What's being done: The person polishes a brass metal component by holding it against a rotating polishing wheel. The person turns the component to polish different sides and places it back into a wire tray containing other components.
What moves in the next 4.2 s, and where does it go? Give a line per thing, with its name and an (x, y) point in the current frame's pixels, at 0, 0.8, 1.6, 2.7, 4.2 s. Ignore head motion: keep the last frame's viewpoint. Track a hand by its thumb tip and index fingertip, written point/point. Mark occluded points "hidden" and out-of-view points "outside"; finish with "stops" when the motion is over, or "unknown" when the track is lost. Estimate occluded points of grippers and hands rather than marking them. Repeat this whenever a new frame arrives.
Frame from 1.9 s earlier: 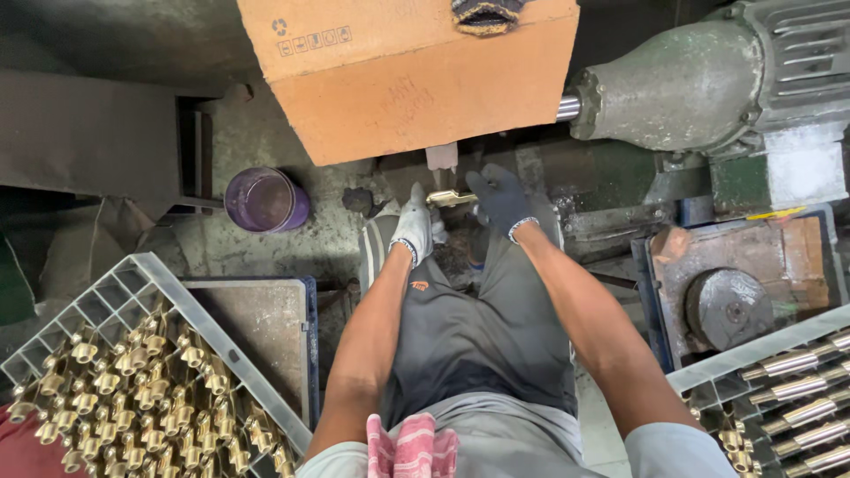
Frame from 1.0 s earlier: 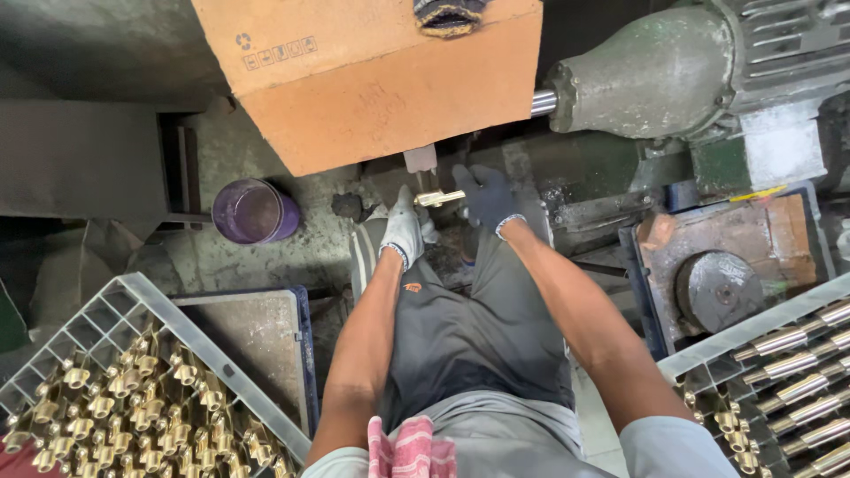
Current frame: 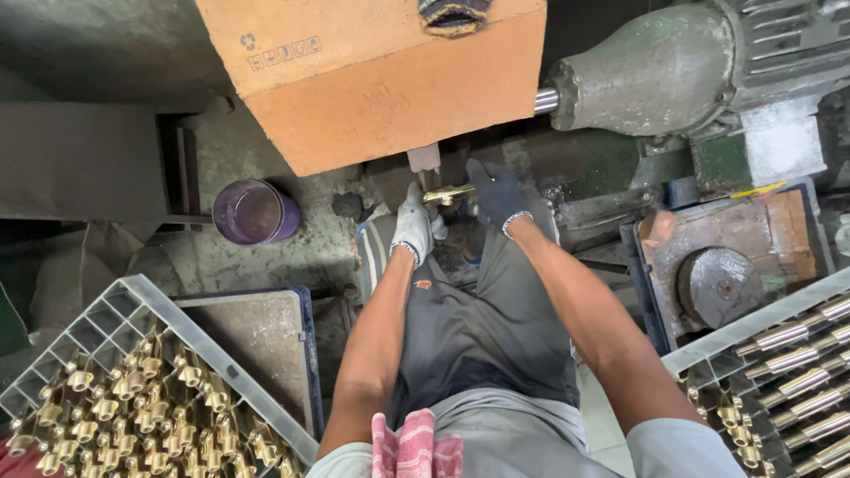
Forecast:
polished brass component: (450, 193) (456, 189) (426, 209) (444, 330) (445, 333)
left hand: (411, 183)/(423, 209) (413, 180)/(428, 203) (383, 180)/(397, 204) (420, 266)/(426, 282) (419, 273)/(429, 286)
right hand: (472, 168)/(474, 173) (473, 156)/(483, 160) (450, 203)/(446, 204) (454, 397)/(423, 357) (447, 398)/(458, 364)

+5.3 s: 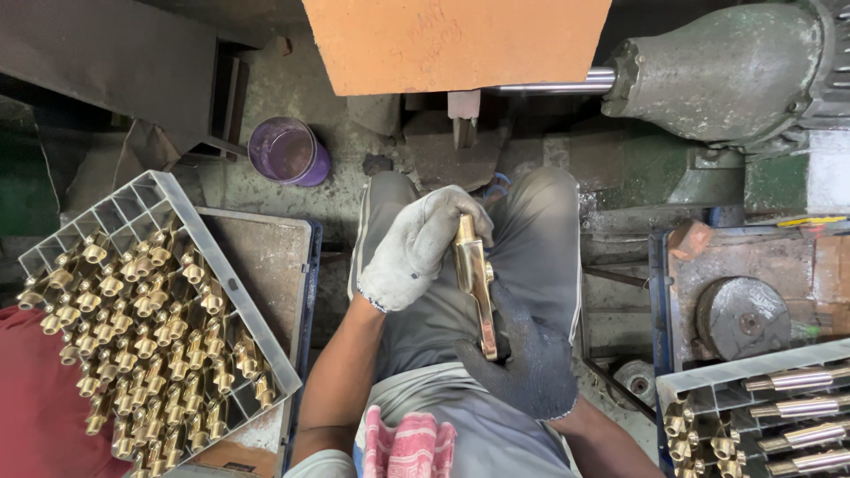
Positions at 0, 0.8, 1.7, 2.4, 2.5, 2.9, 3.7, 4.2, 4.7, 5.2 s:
polished brass component: (475, 283) (471, 278) (412, 273) (359, 300) (360, 309) (382, 325) (259, 412) (244, 408) (239, 391) (258, 396)
left hand: (457, 204)/(481, 229) (455, 201)/(466, 218) (349, 216)/(394, 252) (287, 225)/(330, 245) (271, 252)/(308, 285) (348, 316)/(356, 304) (265, 444)/(279, 435) (247, 441)/(259, 427) (237, 407)/(247, 398) (213, 402)/(231, 411)
right hand: (460, 349)/(498, 283) (474, 337)/(450, 300) (455, 303)/(451, 315) (415, 333)/(403, 340) (422, 304)/(409, 331) (408, 307)/(400, 307) (459, 227)/(455, 226) (486, 216)/(481, 213) (482, 219)/(477, 217) (482, 222)/(475, 215)

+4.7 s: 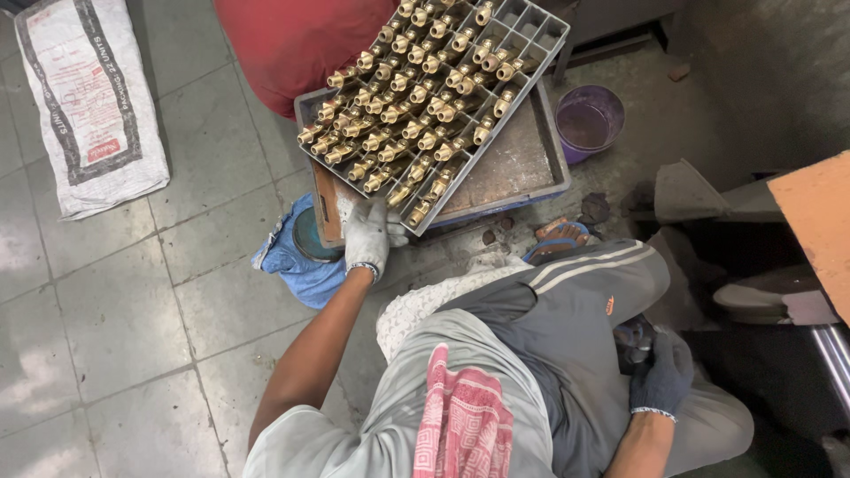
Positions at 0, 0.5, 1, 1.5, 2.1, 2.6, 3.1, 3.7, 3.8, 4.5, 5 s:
polished brass component: (398, 195) (408, 226) stops
polished brass component: (377, 178) (379, 178) (420, 189) (725, 368) (788, 461) (772, 461) (775, 444) (813, 470) (821, 473) stops
left hand: (381, 200)/(383, 201) (375, 177)/(364, 193) (402, 185)/(381, 213) (714, 284)/(679, 295) (844, 384)/(785, 377) (827, 385)/(785, 384) outside/(831, 413) outside outside outside outside
right hand: (662, 337)/(658, 330) (656, 337)/(659, 327) (673, 343)/(676, 336) (660, 388)/(712, 373) outside/(718, 438) (665, 458)/(653, 430) (636, 426)/(643, 414) (625, 434)/(681, 443) (638, 437)/(694, 446) (644, 439)/(699, 451) (649, 441)/(699, 450)

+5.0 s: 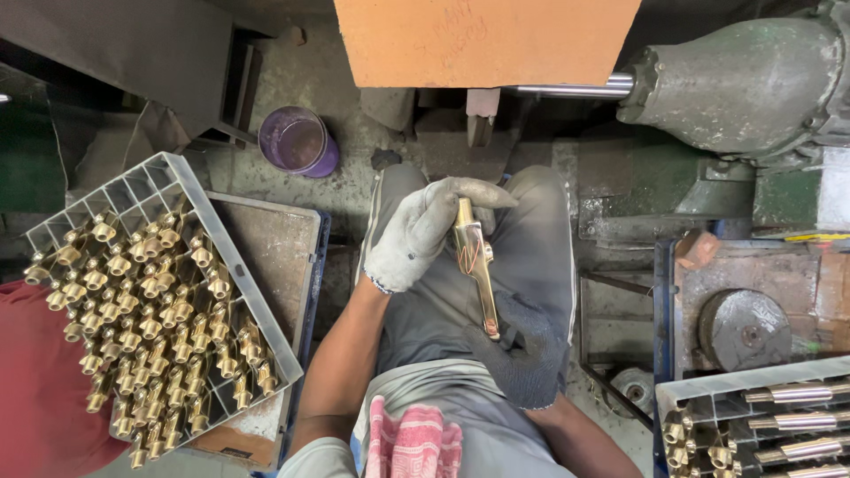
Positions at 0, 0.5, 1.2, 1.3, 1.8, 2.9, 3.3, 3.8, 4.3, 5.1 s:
polished brass component: (477, 267) (481, 266) (481, 266) (480, 265) (479, 263) (504, 194) (511, 172) stops
left hand: (457, 194)/(492, 198) (456, 190)/(504, 202) (450, 192)/(504, 201) (448, 192)/(503, 201) (455, 189)/(494, 200) (458, 167)/(462, 198) (467, 151)/(476, 185) (464, 153)/(477, 177) stops
right hand: (468, 328)/(487, 298) (471, 327)/(494, 297) (472, 324)/(484, 313) (473, 324)/(485, 311) (475, 318)/(492, 285) (521, 201)/(530, 193) (531, 173)/(536, 163) (529, 177)/(541, 165) (522, 171)/(526, 161) (526, 169)/(524, 160)

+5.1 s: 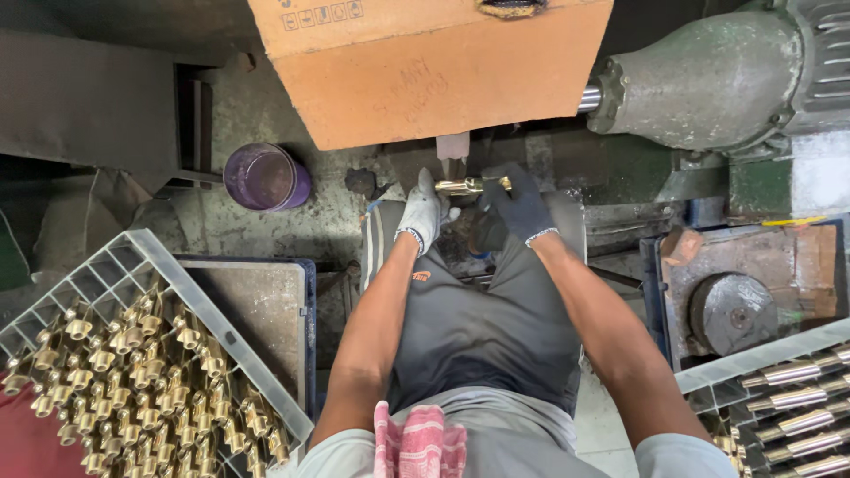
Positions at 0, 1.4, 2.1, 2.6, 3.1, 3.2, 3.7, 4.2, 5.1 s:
polished brass component: (471, 186) (472, 188) (470, 188) (469, 186) (472, 185) (472, 185) (474, 183) (475, 185) (452, 180)
left hand: (424, 168)/(443, 195) (430, 170)/(444, 191) (426, 170)/(447, 189) (427, 170)/(444, 189) (429, 168)/(451, 181) (428, 169)/(451, 183) (432, 167)/(454, 183) (430, 168)/(452, 183) (408, 166)/(425, 184)
right hand: (488, 186)/(485, 177) (487, 179)/(491, 182) (483, 180)/(489, 184) (482, 174)/(492, 182) (488, 171)/(496, 178) (486, 170)/(495, 180) (490, 166)/(497, 178) (487, 164)/(497, 178) (469, 155)/(473, 157)

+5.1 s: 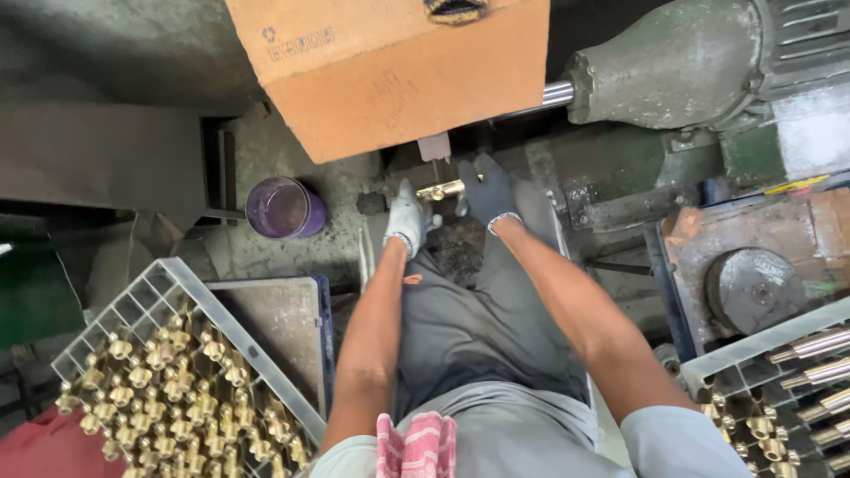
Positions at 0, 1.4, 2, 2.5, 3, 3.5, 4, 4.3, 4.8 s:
polished brass component: (448, 189) (472, 309) (471, 310) (469, 314) stops
left hand: (406, 178)/(423, 194) (463, 236)/(475, 256) (462, 236)/(474, 256) (443, 234)/(476, 254) (442, 235)/(474, 256) (446, 241)/(465, 259) (450, 249)/(463, 263) (451, 245)/(463, 259) (452, 240)/(459, 257)
right hand: (460, 163)/(465, 164) (467, 375)/(469, 320) (457, 380)/(452, 345) (457, 397)/(455, 352) (449, 397)/(451, 351) (466, 387)/(451, 343) (483, 376)/(458, 329) (485, 376)/(460, 325) (482, 373)/(479, 349)

